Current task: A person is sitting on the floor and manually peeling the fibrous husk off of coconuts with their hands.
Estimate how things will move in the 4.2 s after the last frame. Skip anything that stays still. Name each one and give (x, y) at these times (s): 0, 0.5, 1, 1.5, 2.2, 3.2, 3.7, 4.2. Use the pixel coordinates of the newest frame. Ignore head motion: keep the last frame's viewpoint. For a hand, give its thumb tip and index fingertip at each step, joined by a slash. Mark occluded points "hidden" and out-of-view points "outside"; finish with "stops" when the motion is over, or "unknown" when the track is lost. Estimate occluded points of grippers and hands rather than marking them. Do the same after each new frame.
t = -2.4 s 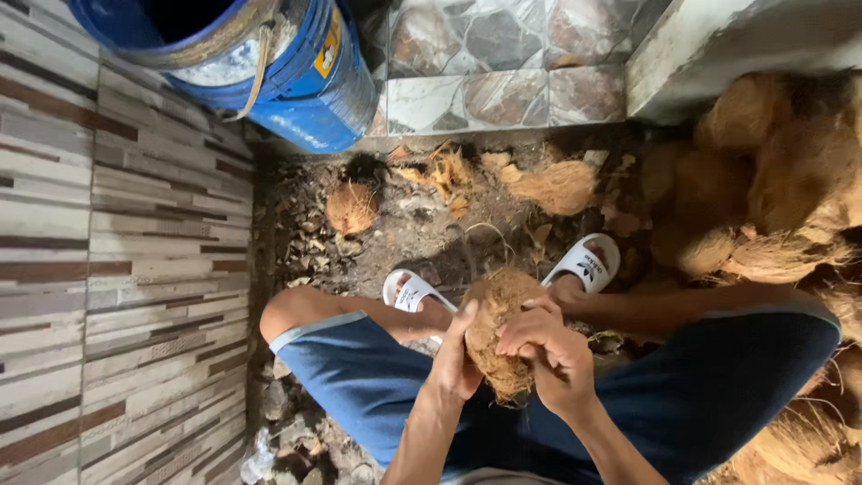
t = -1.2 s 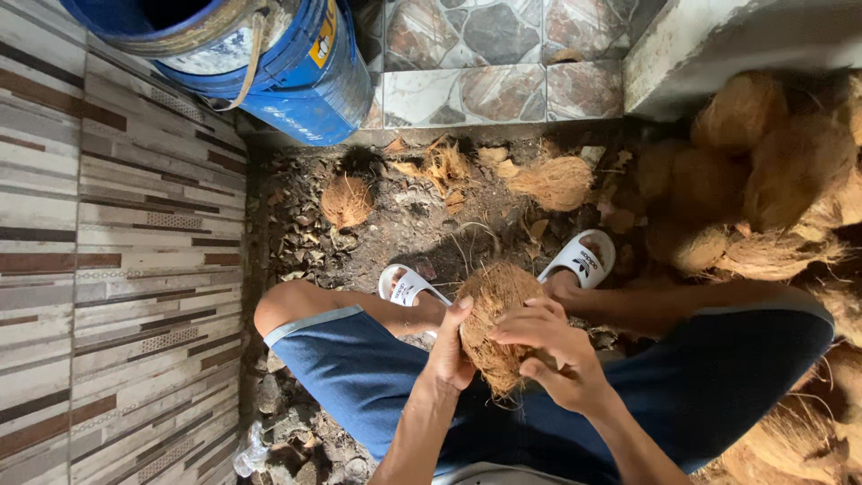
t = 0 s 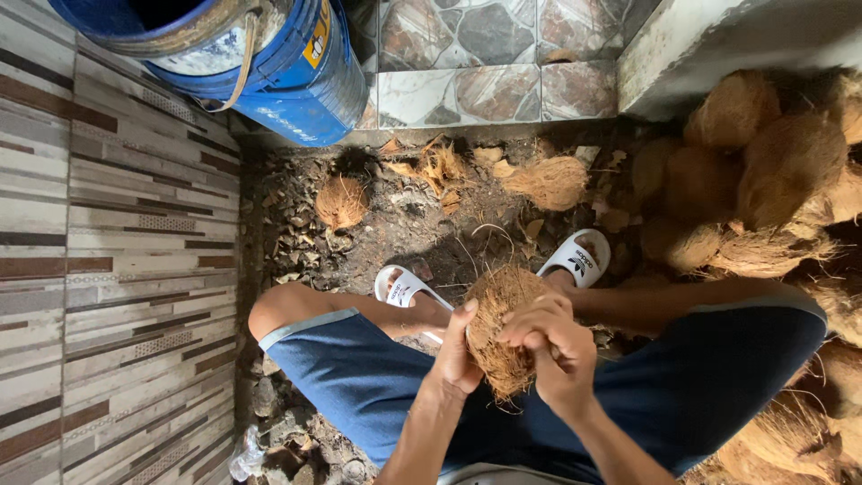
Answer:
brown fibrous coconut: (505, 325) (512, 332) (499, 339) (497, 360) (487, 389) hidden hidden hidden
tuft of coconut husk fiber: hidden hidden (537, 324) hidden hidden (485, 226) (468, 164) (440, 151)
left hand: (474, 310)/(509, 308) (475, 318)/(517, 306) (465, 321)/(510, 316) (446, 342)/(497, 322) (475, 386)/(491, 348) unknown
right hand: (527, 342)/(509, 350) (589, 304)/(590, 315) (587, 281)/(576, 302) (672, 240)/(650, 264) (676, 195)/(645, 205) (482, 229)/(489, 216) (467, 174)/(471, 177) (434, 174)/(450, 143)

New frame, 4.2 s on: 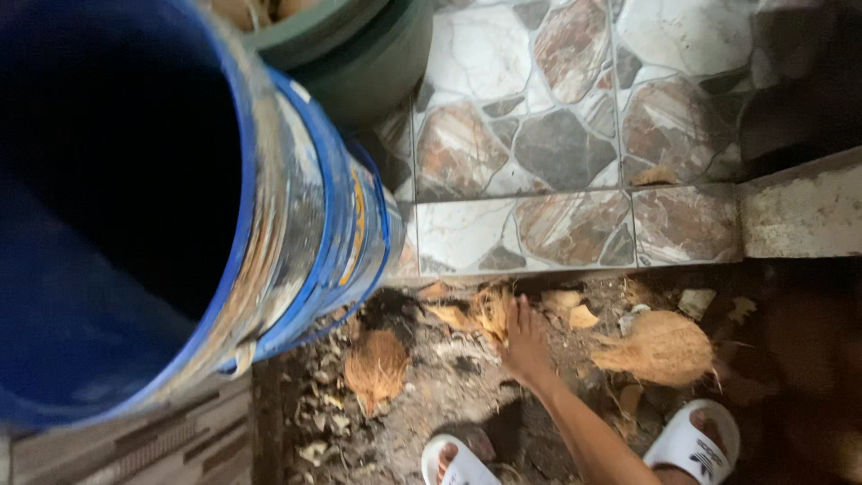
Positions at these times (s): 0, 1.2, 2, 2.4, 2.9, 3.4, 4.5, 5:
left hand: (466, 445)/(494, 450) outside outside outside outside outside outside outside
right hand: (492, 341)/(511, 298) outside outside outside outside outside outside outside

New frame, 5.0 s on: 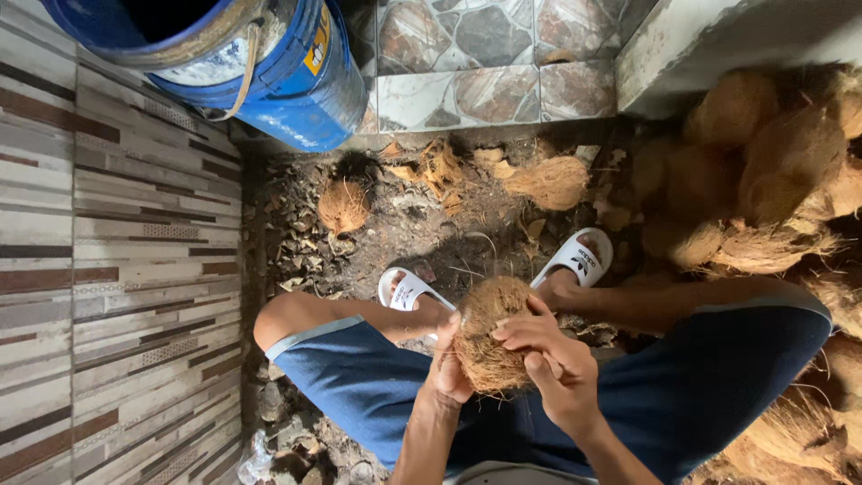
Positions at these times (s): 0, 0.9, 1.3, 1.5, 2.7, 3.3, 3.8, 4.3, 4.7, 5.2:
brown fibrous coconut: (497, 334) (499, 333) (504, 330) (504, 330) (515, 338) (509, 335) (517, 335) (511, 331) (517, 324) (492, 322)
left hand: (461, 323)/(496, 315) (456, 328)/(492, 315) (459, 330)/(501, 317) (461, 329)/(504, 324) (484, 325)/(508, 306) (473, 327)/(504, 315) (484, 319)/(517, 314) (475, 324)/(503, 310) (477, 317)/(514, 301) (451, 319)/(493, 300)
right hand: (529, 360)/(507, 357) (527, 358)/(510, 369) (538, 328)/(518, 352) (542, 328)/(522, 345) (558, 337)/(535, 362) (534, 362)/(515, 371) (564, 339)/(543, 355) (545, 338)/(528, 361) (573, 326)/(552, 349) (538, 356)/(503, 335)

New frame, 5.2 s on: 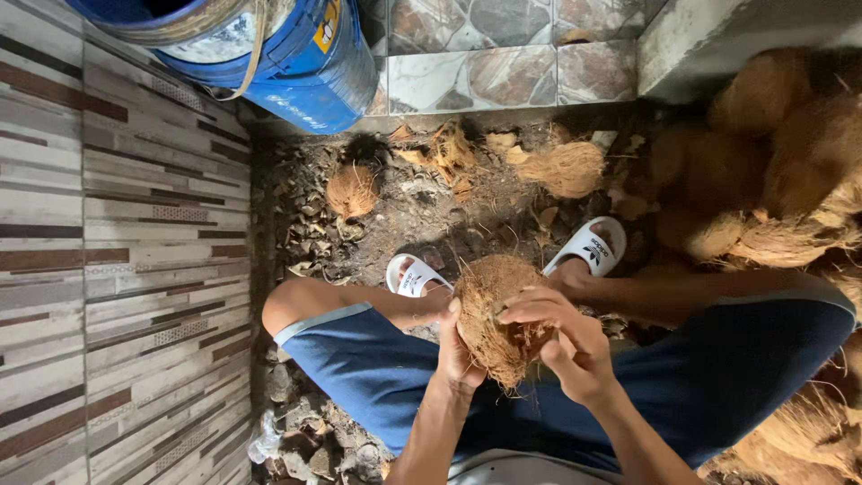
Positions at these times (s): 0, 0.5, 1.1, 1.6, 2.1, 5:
strip of coconut husk fiber: hidden hidden (516, 350) (532, 352) (530, 366) (450, 146)
left hand: (458, 309)/(501, 290) (459, 309)/(501, 290) (460, 311)/(498, 289) (452, 299)/(510, 282) (483, 303)/(502, 290) unknown
right hand: (548, 351)/(512, 327) (517, 338)/(525, 336) (541, 320)/(528, 331) (551, 324)/(542, 327) (542, 335)/(530, 349) (427, 173)/(453, 144)

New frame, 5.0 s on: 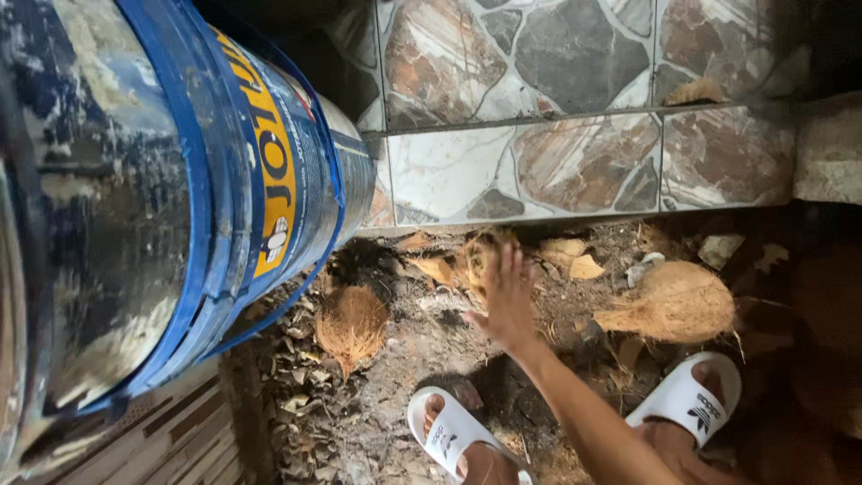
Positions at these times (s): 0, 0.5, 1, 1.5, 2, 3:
right hand: (458, 316)/(491, 254) (457, 322)/(469, 271) outside/(537, 473) outside outside outside

